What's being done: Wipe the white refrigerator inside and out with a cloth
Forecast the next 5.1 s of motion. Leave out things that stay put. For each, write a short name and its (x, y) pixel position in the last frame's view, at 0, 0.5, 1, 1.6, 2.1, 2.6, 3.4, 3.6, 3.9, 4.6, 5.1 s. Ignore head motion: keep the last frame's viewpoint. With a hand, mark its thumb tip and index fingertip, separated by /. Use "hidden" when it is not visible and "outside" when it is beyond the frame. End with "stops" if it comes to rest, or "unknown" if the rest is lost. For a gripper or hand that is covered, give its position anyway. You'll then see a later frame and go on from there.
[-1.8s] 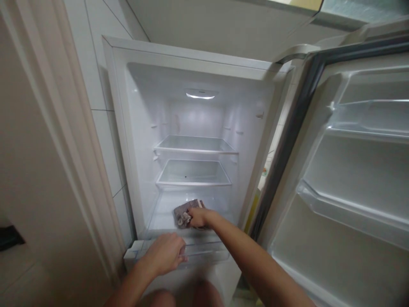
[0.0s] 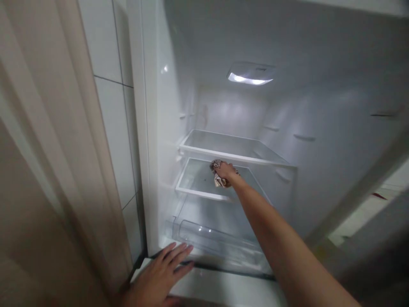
brown patterned cloth: (220, 174) (197, 178) (251, 199) (233, 173) (196, 179) (201, 178) (210, 176) (196, 182) (227, 199) (253, 189) (233, 171)
left hand: (175, 300)/(195, 263) (175, 304)/(194, 264) (178, 296)/(195, 260) (182, 268)/(195, 262) (181, 284)/(194, 261) (177, 294)/(193, 263) (179, 284)/(189, 261) (176, 297)/(189, 262) (177, 287)/(193, 265) (175, 295)/(192, 264) (181, 273)/(192, 262)
right hand: (213, 168)/(218, 166) (183, 174)/(186, 166) (239, 188)/(241, 183) (221, 167)/(223, 164) (183, 176)/(184, 167) unknown

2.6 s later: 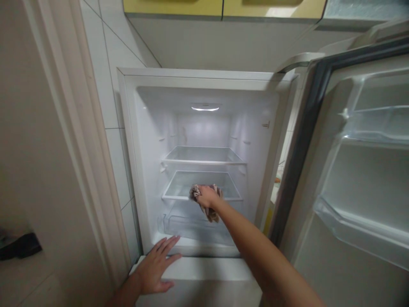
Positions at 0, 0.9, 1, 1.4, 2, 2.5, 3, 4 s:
brown patterned cloth: (185, 185) (193, 182) (180, 188) (204, 197) (227, 188) (213, 176) (181, 181) hidden
left hand: (169, 285)/(181, 256) (171, 279)/(179, 257) (169, 288)/(179, 257) (169, 279)/(180, 256) (168, 286)/(181, 257) (172, 268)/(182, 257) (169, 290)/(180, 257) (169, 289)/(180, 257)

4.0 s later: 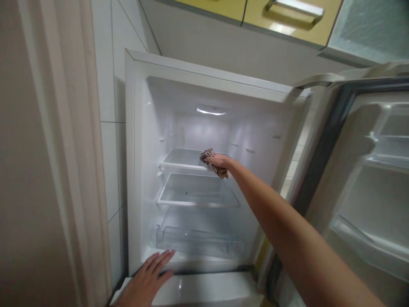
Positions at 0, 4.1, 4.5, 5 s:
brown patterned cloth: hidden hidden (207, 148) (254, 119)
left hand: outside/(174, 274) outside/(173, 274) (178, 268)/(184, 257) (202, 259)/(197, 245)

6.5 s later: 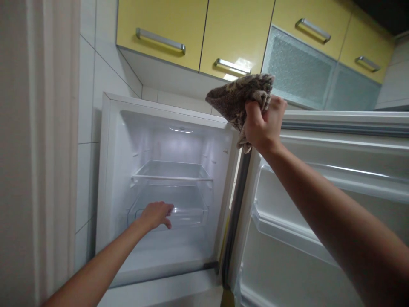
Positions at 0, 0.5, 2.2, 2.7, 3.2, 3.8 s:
brown patterned cloth: (239, 104) (174, 101) (204, 249) (181, 249) (157, 249) (202, 255)
left hand: (168, 228)/(168, 217) (157, 239)/(164, 227) (83, 302)/outside unknown
right hand: (249, 96)/(249, 115) (154, 95)/(165, 101) (192, 261)/(195, 246) unknown

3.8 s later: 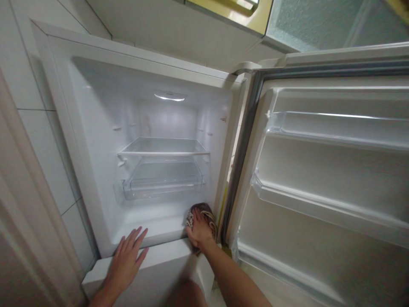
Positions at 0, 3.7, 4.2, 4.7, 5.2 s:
brown patterned cloth: (202, 222) (143, 145) (144, 142) (145, 139) (179, 140)
left hand: (143, 247)/(145, 232) (143, 238)/(148, 226) (143, 238)/(147, 225) (143, 238)/(148, 227) (144, 241)/(147, 226)
right hand: (189, 227)/(194, 210) (125, 142)/(133, 141) unknown

